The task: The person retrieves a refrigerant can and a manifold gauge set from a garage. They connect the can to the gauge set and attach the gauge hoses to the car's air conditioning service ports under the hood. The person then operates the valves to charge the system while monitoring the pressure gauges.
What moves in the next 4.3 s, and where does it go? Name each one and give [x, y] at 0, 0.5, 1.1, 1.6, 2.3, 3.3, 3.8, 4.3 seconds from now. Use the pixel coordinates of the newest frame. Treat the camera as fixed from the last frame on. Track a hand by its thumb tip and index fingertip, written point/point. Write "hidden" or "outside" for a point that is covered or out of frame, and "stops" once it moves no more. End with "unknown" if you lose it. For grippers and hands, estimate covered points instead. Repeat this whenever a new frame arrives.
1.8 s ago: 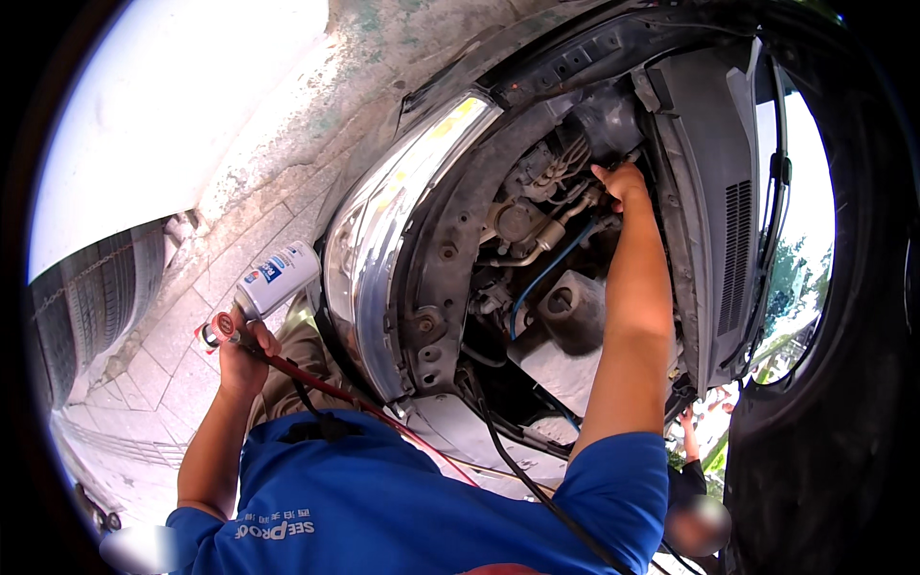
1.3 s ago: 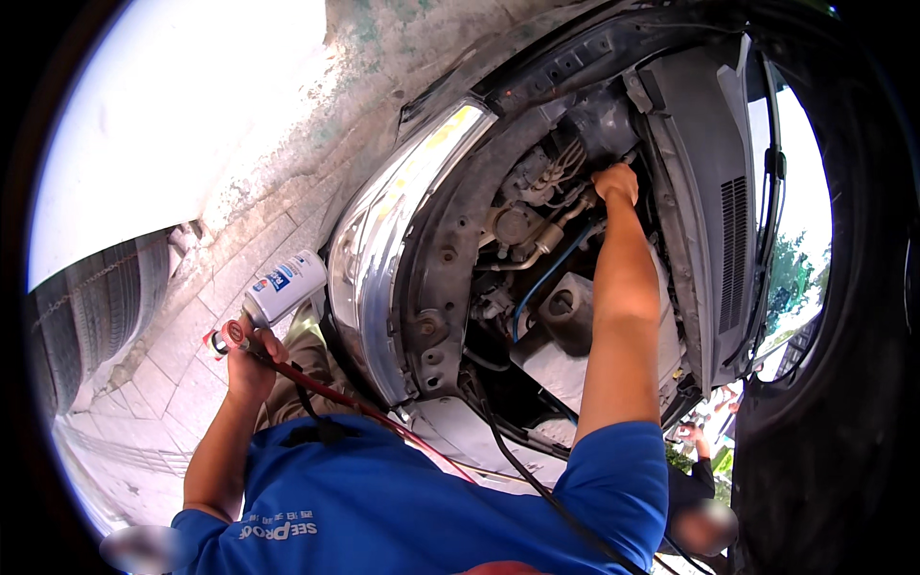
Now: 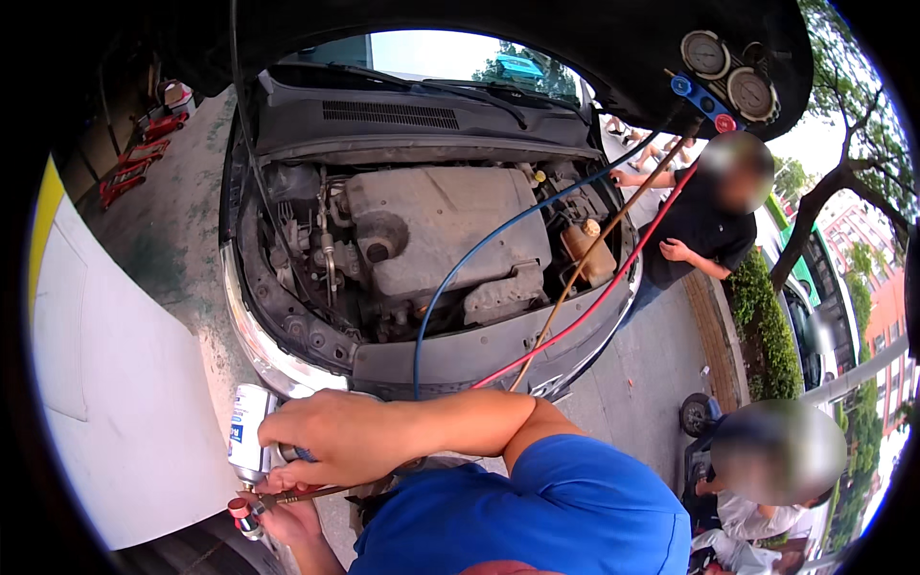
white refrigerant can: [250, 430] [320, 439] [225, 543] [285, 550] [315, 532] outside outside [196, 538]
manifold gauge set: [719, 86] [719, 86] [719, 86] [714, 73] [819, 123] outside outside [193, 466]
blue hose with coupler: [457, 269] [511, 312] [460, 352] [470, 309] [498, 317] outside outside [167, 483]
red hose with coupler: [589, 309] [587, 361] [518, 380] [535, 342] [549, 335] outside outside [258, 529]
yellow charging hose: [572, 280] [583, 311] [507, 354] [501, 309] [526, 314] outside outside hidden
left hand: [243, 492]/[260, 475] [292, 523]/[319, 512] [239, 573]/[250, 568] [281, 574]/[288, 566] [311, 565]/[315, 551] outside outside [210, 499]/[171, 509]
right hand: [296, 479]/[277, 445] [285, 546]/[244, 494] [696, 142]/[697, 142] [671, 100]/[657, 100] [767, 145]/[746, 134] outside outside [237, 493]/[243, 492]

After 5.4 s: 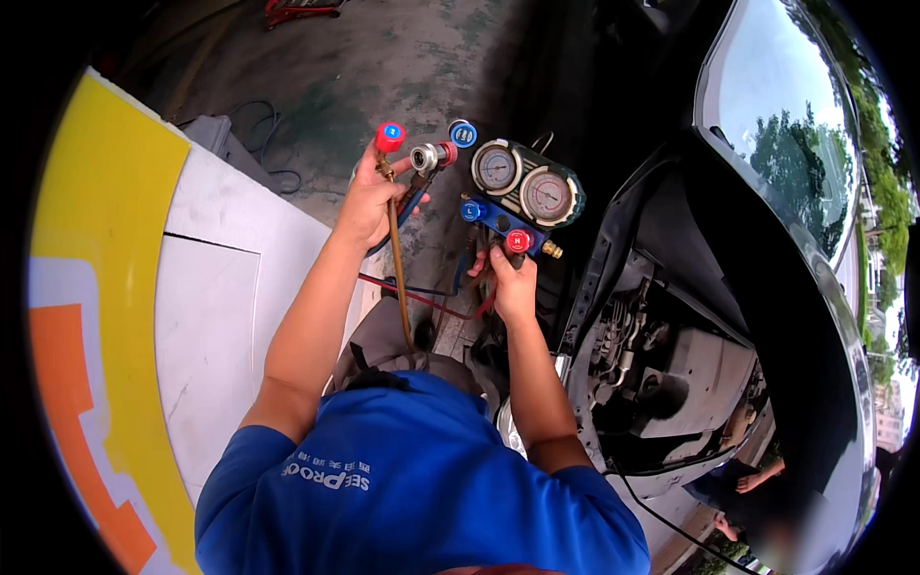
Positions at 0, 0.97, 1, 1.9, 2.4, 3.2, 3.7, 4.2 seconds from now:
white refrigerant can: hidden [391, 18] [389, 13] outside hidden hidden hidden hidden
manifold gauge set: [519, 194] outside outside outside outside outside outside outside
blue hose with coupler: [395, 230] [425, 41] [423, 35] hidden hidden outside outside [378, 7]
red hose with coupler: [438, 306] [445, 46] [442, 39] outside [286, 10] outside outside [392, 16]
yellow charging hose: [400, 280] [422, 55] [421, 48] outside [302, 9] outside outside [373, 54]
left hand: [402, 186]/[388, 135] [439, 16]/[444, 18] [434, 14]/[440, 14] outside outside outside outside outside
right hand: [494, 248]/[487, 248] [443, 8]/[436, 25] [438, 4]/[432, 22] outside outside [487, 140]/[500, 172] [293, 332]/[289, 317] [497, 272]/[536, 318]

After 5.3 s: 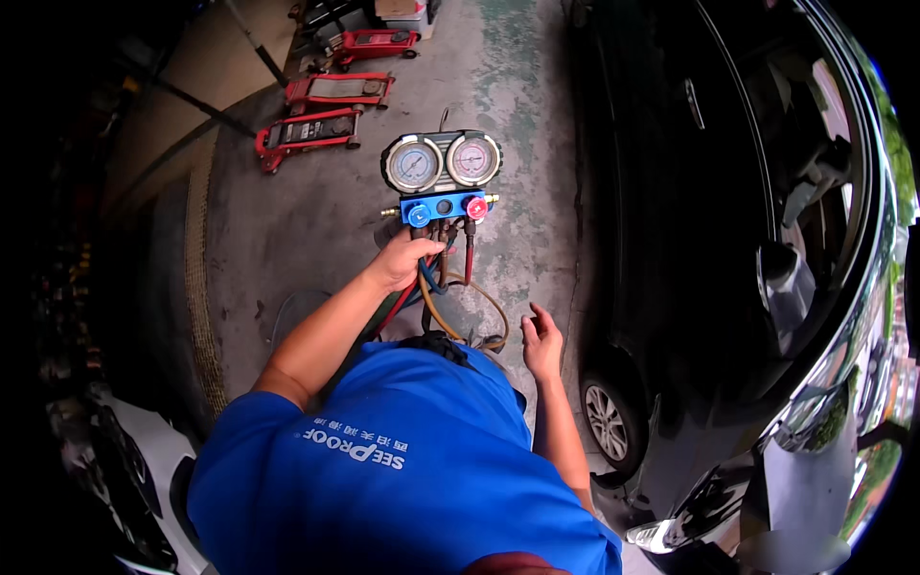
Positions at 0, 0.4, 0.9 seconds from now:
white refrigerant can: [388, 234] [395, 250] [405, 252]
manifold gauge set: [441, 177] [426, 182] [398, 187]
blue hose with coupler: [428, 279] [448, 289] hidden
red hose with coupler: [398, 303] [441, 307] [462, 267]
yellow charging hose: [434, 312] [467, 288] [470, 242]
left hand: [437, 247]/[450, 223] [449, 232]/[449, 218] [435, 216]/[425, 208]
right hand: [526, 321]/[533, 307] [439, 237]/[443, 213] [429, 231]/[421, 206]

